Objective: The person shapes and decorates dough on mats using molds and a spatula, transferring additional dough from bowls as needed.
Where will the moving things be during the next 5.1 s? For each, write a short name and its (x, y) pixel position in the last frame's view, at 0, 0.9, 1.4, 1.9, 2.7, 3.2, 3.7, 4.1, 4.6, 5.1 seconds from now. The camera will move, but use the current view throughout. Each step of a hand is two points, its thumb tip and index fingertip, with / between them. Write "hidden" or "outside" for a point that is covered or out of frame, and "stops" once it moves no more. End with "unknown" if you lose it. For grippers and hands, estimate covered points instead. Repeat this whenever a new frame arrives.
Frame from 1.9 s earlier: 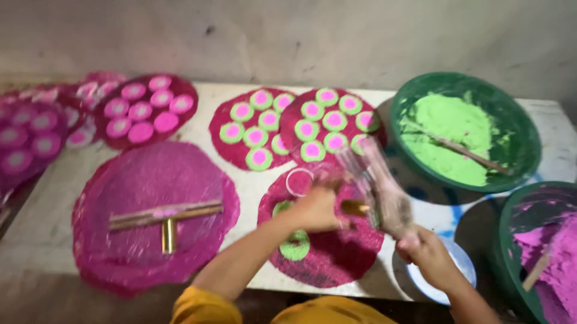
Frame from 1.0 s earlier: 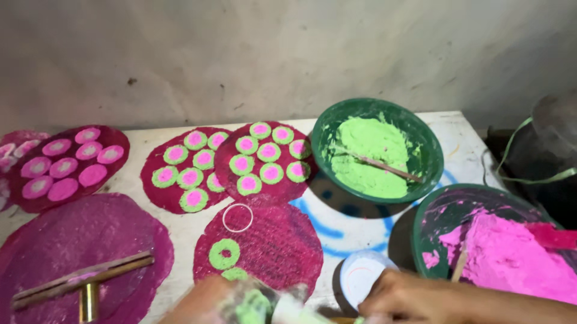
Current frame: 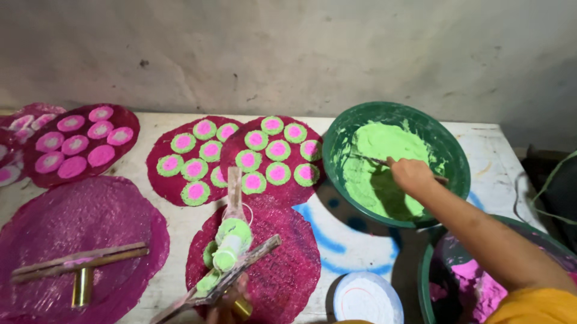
wooden dough press with brass nozzle and green dough: (229, 270) (216, 264) (225, 253) (203, 282) (181, 252) (201, 230) (245, 252) outside (211, 320) (309, 276)
wooden spatula with green dough: (397, 166) (397, 204) (344, 229) (316, 266) (247, 241) (269, 240) (398, 192) stops
left hand: (242, 277)/(244, 270) (228, 274)/(231, 265) (225, 251)/(213, 227) (210, 299)/(211, 273) (179, 254)/(159, 233) (199, 236)/(176, 202) (248, 278)/(256, 271) outside/(230, 315) outside/(217, 313) (174, 299)/(178, 292)
right hand: (395, 170)/(393, 165) (398, 213)/(390, 209) (353, 249)/(346, 244) (255, 321)/(232, 300) (221, 300)/(197, 262) (251, 280)/(242, 254) (312, 226)/(322, 178) outside/(203, 307) outside/(234, 277) outside/(309, 292)

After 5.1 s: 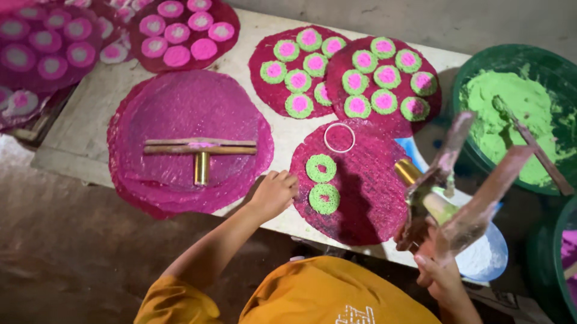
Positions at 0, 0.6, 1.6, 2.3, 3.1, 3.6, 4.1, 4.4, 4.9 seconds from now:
wooden dough press with brass nozzle and green dough: (437, 205) (443, 210) (322, 210) (315, 128) (312, 127) (323, 146) (427, 143) (458, 165) (462, 217)
thin white ring mold: (339, 138) (339, 138) (339, 138) (339, 138) (339, 138) (339, 138) (308, 154) (332, 144) (295, 181)
left hand: (292, 199)/(295, 194) (310, 226)/(313, 216) (272, 136)/(314, 128) (250, 93)/(262, 91) (250, 91)/(268, 94) (271, 104)/(283, 105) (321, 172)/(301, 129) (338, 166)/(327, 119) (305, 128)/(302, 126)
right hand: (420, 258)/(428, 220) (414, 263)/(423, 221) (378, 222)/(339, 248) (349, 128)/(348, 162) (336, 134)/(350, 157) (357, 149)/(365, 179) (474, 169)/(415, 173) (501, 202)/(432, 192) (473, 262)/(437, 226)

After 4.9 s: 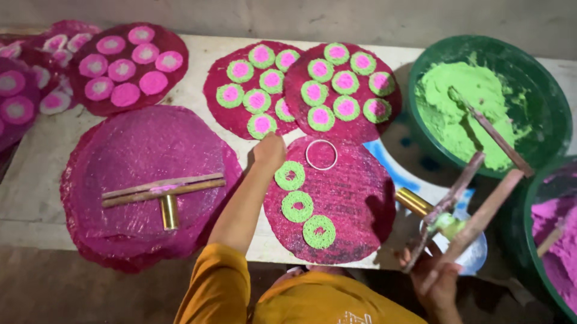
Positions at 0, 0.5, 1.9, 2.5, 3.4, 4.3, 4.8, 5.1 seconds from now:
wooden dough press with brass nozzle and green dough: (446, 224) (440, 234) (301, 206) (274, 198) (305, 192) (417, 214) (532, 283) (524, 273)
round dark red mesh mat: (330, 199) (323, 202) (321, 208) stops
left hand: (283, 150)/(279, 148) (262, 197)/(259, 197) (220, 170)/(245, 168) (213, 170)/(225, 173) (246, 168)/(261, 166) (316, 178)/(320, 184) (455, 136)/(454, 130) (388, 145)/(397, 127)
right hand: (464, 270)/(425, 233) (443, 279)/(418, 251) (333, 197)/(337, 226) (292, 198)/(312, 215) (337, 196)/(346, 214) (441, 249)/(402, 240) outside/(492, 296) (538, 316)/(494, 282)

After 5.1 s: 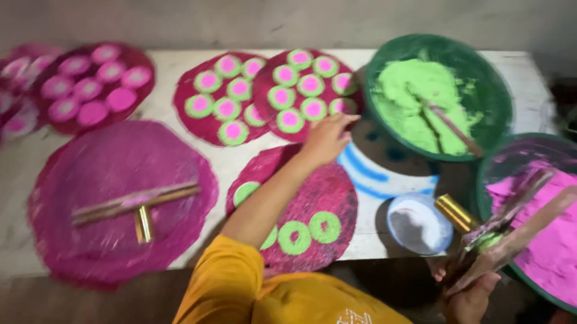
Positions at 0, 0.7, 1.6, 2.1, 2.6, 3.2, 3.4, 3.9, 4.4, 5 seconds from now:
wooden dough press with brass nozzle and green dough: (484, 241) (391, 198) (305, 270) (260, 228) (311, 184) (279, 192) (277, 195) (267, 163) (297, 168) (221, 164)
wooden spatula with green dough: (445, 121) (445, 121) (445, 121) (445, 121) (444, 105) (434, 75) (419, 95) (442, 119) (386, 153) (304, 165)
thin white ring mold: (250, 196) (256, 193) (271, 162) stops
left hand: (347, 138)/(353, 121) (266, 209)/(238, 175) (284, 265)/(294, 255) (228, 240)/(248, 220) (327, 200)/(325, 198) (297, 210)/(298, 198) (295, 210)/(295, 199) (285, 173)/(278, 163) (305, 168)/(305, 141) (233, 171)/(228, 162)
right hand: (500, 279)/(461, 254) (413, 235)/(377, 214) (357, 305)/(356, 266) (410, 266)/(420, 251) (452, 106)/(474, 76) (439, 80)/(429, 73) (426, 97)/(420, 93) (453, 127)/(442, 118) (408, 168)/(395, 162) (318, 196)/(298, 176)

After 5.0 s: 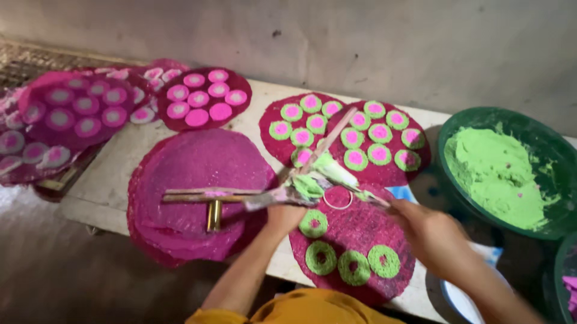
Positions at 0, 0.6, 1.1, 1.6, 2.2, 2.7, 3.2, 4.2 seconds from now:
wooden dough press with brass nozzle and green dough: (307, 184) (311, 179) (314, 204) (316, 208) (305, 181) (313, 167) (359, 209) (378, 233)
wooden spatula with green dough: (380, 202) (347, 219) (372, 215) (391, 215) (340, 213) (348, 216) (504, 200) (504, 200)
left hand: (315, 192)/(311, 185) (314, 186)/(310, 156) (325, 213)/(321, 200) (320, 223)/(322, 203) (310, 184)/(306, 162) (312, 177)/(304, 150) (355, 234)/(371, 225) (358, 231)/(365, 221)
right hand: (396, 227)/(380, 205) (353, 231)/(349, 210) (352, 224)/(346, 215) (357, 222)/(351, 211) (346, 225)/(340, 198) (360, 227)/(357, 210) (441, 183)/(457, 144) (405, 291)/(378, 254)

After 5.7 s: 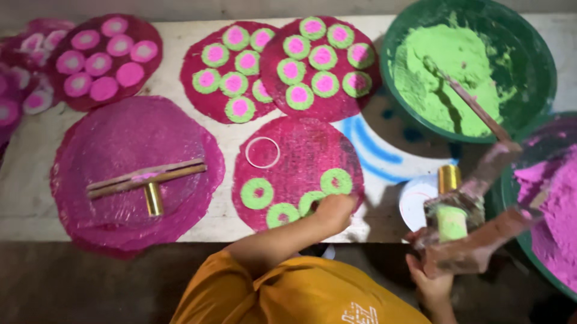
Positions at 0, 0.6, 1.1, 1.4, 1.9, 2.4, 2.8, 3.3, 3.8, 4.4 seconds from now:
wooden dough press with brass nozzle and green dough: (453, 221) (419, 193) (316, 198) (296, 188) (281, 161) (277, 163) (274, 153) (310, 170) (395, 171) (428, 190)
thin white ring mold: (262, 152) (285, 172) (290, 184) (293, 190) (293, 190) (293, 190) (293, 190) (293, 190) (302, 190) (337, 188)
round dark red mesh mat: (298, 178) (335, 179) (339, 185) stops
left hand: (347, 210)/(351, 205) (279, 196)/(284, 185) (260, 165)/(275, 145) (227, 159)/(246, 136) (212, 132)/(228, 126) (218, 135)/(231, 133) (213, 118)/(227, 120) (248, 131)/(273, 128) (291, 205)/(281, 153) (334, 196)/(335, 144)
right hand: (408, 258)/(417, 236) (384, 245)/(407, 210) (361, 219)/(329, 218) (344, 198)/(330, 222) (314, 159)/(322, 194) (301, 162)/(313, 190) (294, 159)/(303, 172) (344, 174)/(349, 201) (433, 195)/(394, 193) (462, 222)/(414, 215)

